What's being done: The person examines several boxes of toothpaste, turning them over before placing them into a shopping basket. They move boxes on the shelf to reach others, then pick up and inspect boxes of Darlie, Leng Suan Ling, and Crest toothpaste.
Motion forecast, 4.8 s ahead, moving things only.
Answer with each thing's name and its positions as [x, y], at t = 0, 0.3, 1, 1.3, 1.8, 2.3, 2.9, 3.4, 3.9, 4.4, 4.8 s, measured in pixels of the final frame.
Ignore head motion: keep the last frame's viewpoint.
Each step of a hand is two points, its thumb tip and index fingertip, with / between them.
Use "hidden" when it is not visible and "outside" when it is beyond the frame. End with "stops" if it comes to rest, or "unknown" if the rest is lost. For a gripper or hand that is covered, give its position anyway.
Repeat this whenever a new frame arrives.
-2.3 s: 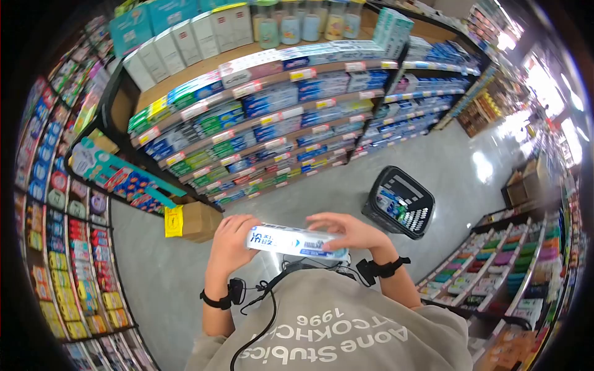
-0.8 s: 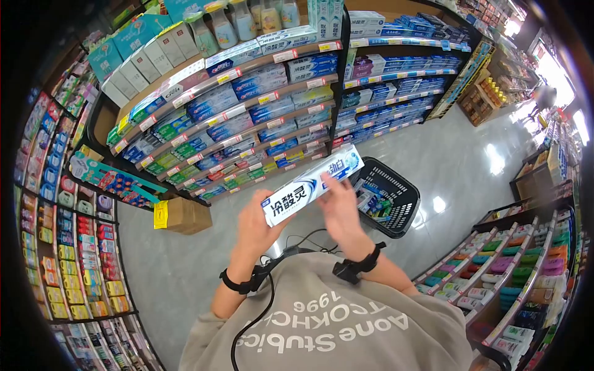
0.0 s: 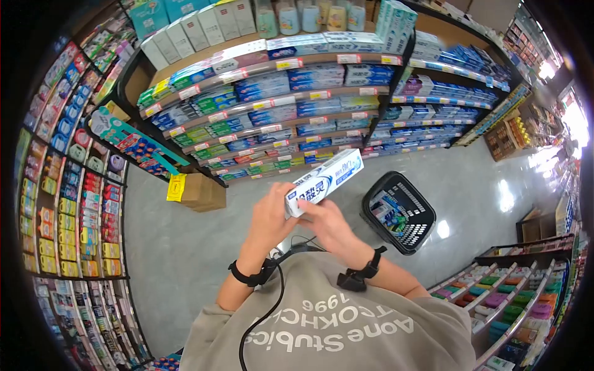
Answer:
white and blue Leng Suan Ling toothpaste box: [324, 182] [290, 184] [234, 186] [219, 184] [233, 191] [290, 207] [365, 234] [374, 239] [387, 231] [428, 216] [425, 202]
left hand: [301, 212]/[291, 187] [270, 213]/[256, 192] [220, 214]/[204, 192] [198, 205]/[192, 186] [216, 199]/[205, 188] [257, 206]/[254, 200] [345, 239]/[334, 225] [355, 244]/[345, 231] [367, 242]/[359, 222] [388, 183]/[383, 166] [366, 129]/[361, 113]
right hand: [306, 196]/[302, 191] [282, 190]/[282, 184] [261, 164]/[259, 164] [245, 171]/[251, 163] [252, 192]/[267, 166] [315, 204]/[326, 179] [386, 233]/[394, 217] [394, 238]/[399, 223] [409, 227]/[410, 216] [446, 221]/[447, 220] [433, 205]/[442, 205]

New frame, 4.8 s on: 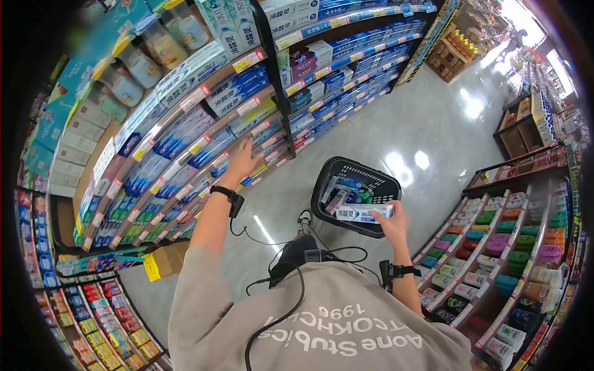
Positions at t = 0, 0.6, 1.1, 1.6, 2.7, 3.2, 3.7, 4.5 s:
white and blue Leng Suan Ling toothpaste box: [364, 213] [372, 250] [362, 235] [368, 240] [367, 241] [366, 241] [364, 241] [362, 237]
left hand: [262, 156]/[250, 138] [255, 126]/[247, 118] [239, 131]/[241, 117] [234, 131]/[237, 118] [218, 150]/[206, 149] [215, 151]/[207, 153] [220, 145]/[209, 149] [220, 150]/[221, 156]
right hand: [374, 214]/[388, 207] [378, 250]/[391, 244] [370, 239]/[383, 235] [374, 242]/[388, 239] [373, 244]/[387, 241] [370, 243]/[385, 242] [370, 245]/[384, 244] [368, 240]/[382, 238]

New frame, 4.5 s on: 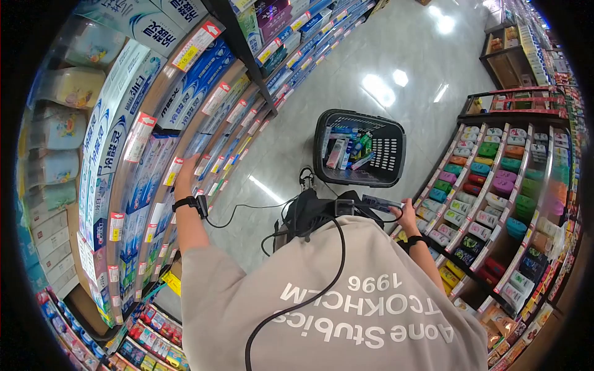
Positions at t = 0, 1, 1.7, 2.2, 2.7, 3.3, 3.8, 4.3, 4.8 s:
white and blue Leng Suan Ling toothpaste box: [382, 204] [381, 198] [379, 197] [383, 200] [379, 194] [388, 182] [333, 269] [242, 285] [306, 290]
left hand: [197, 154]/[200, 159] [190, 167]/[194, 151] [198, 153]/[196, 156] [197, 164]/[182, 153] [229, 204]/[217, 191] [267, 244]/[258, 231] [311, 290]/[303, 270] [243, 294]/[236, 287] [308, 296]/[311, 297]
right hand: [390, 208]/[403, 202] [389, 202]/[402, 196] [386, 202]/[400, 198] [392, 203]/[404, 200] [392, 198]/[405, 194] [406, 188]/[410, 182] [356, 257]/[352, 241] [273, 233]/[268, 216] [204, 180]/[181, 167]

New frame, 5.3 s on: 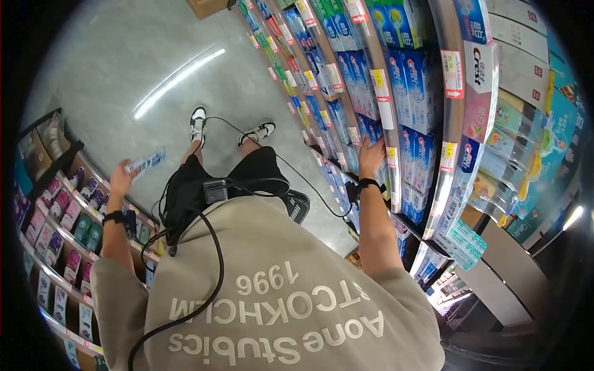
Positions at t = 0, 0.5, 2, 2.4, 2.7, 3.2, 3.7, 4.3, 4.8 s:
white and blue Leng Suan Ling toothpaste box: [146, 162] [146, 133] [149, 149] [150, 143] [151, 142] [146, 148] [151, 145] [146, 150] [149, 136]
left hand: [136, 170]/[127, 161] [135, 146]/[127, 134] [138, 159]/[131, 145] [138, 154]/[130, 140] [140, 153]/[132, 139] [136, 160]/[128, 145] [141, 156]/[133, 143] [137, 160]/[129, 147] [139, 148]/[130, 136]
right hand: [368, 136]/[385, 137] [372, 131]/[382, 134] [360, 138]/[382, 134] [361, 139]/[381, 134] [364, 137]/[380, 134] [370, 132]/[376, 136] [370, 132]/[375, 138] [367, 133]/[379, 133] [364, 151]/[381, 147]

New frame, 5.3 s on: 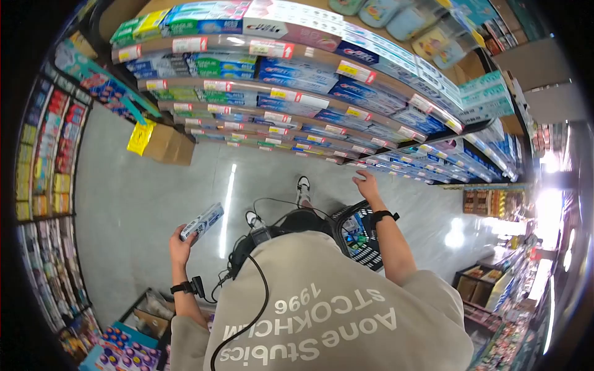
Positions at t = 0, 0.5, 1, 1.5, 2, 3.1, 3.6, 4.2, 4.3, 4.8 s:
white and blue Leng Suan Ling toothpaste box: [201, 223] [283, 220] [358, 256] [380, 280] [379, 253] [339, 252] [340, 254] [341, 248] [341, 249] [346, 250]
blue Crest 3D White toothpaste box: [340, 119] [340, 119] [340, 119] [340, 119] [340, 119] [343, 119] [341, 133] [333, 144] stops
left hand: [195, 235]/[187, 227] [248, 222]/[250, 203] [334, 255]/[334, 244] [367, 283]/[363, 274] [363, 211]/[360, 194] [330, 118]/[340, 108] [329, 140]/[339, 131] [322, 151]/[331, 141] [322, 151]/[331, 140] [323, 147]/[335, 138]
right hand: [352, 180]/[357, 171] [331, 227]/[325, 196] [383, 257]/[378, 243] [400, 277]/[392, 268] [389, 267]/[385, 262] [347, 261]/[346, 260] [348, 263]/[347, 262] [350, 257]/[350, 256] stops

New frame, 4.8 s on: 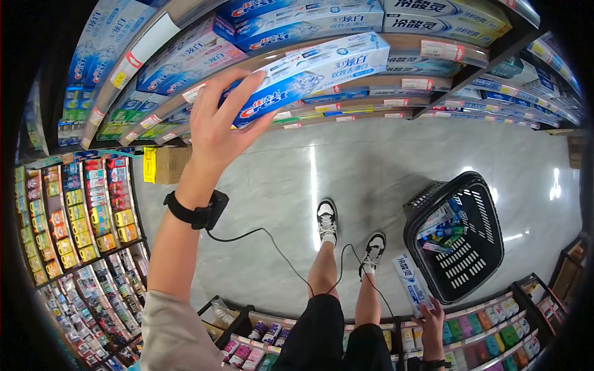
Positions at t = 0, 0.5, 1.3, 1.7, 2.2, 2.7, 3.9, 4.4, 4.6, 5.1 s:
white and blue Leng Suan Ling toothpaste box: [414, 285] [412, 290] [413, 299] [410, 297] [443, 314] [453, 321] [449, 313] [438, 313] [444, 316] [427, 321]
blue Crest 3D White toothpaste box: [306, 77] [303, 70] [322, 43] [300, 57] hidden hidden [66, 295] [49, 273] [42, 228] [53, 110]
left hand: [266, 108]/[261, 73] [251, 100]/[268, 70] [285, 72]/[274, 36] [246, 96]/[229, 61] unknown
right hand: [423, 304]/[426, 297] [420, 308]/[424, 301] [419, 316]/[424, 309] [414, 313]/[420, 304] [441, 324]/[452, 316] [451, 333]/[463, 319] [444, 329]/[457, 311] [441, 324]/[453, 308] [443, 326]/[455, 309] [427, 334]/[446, 320]

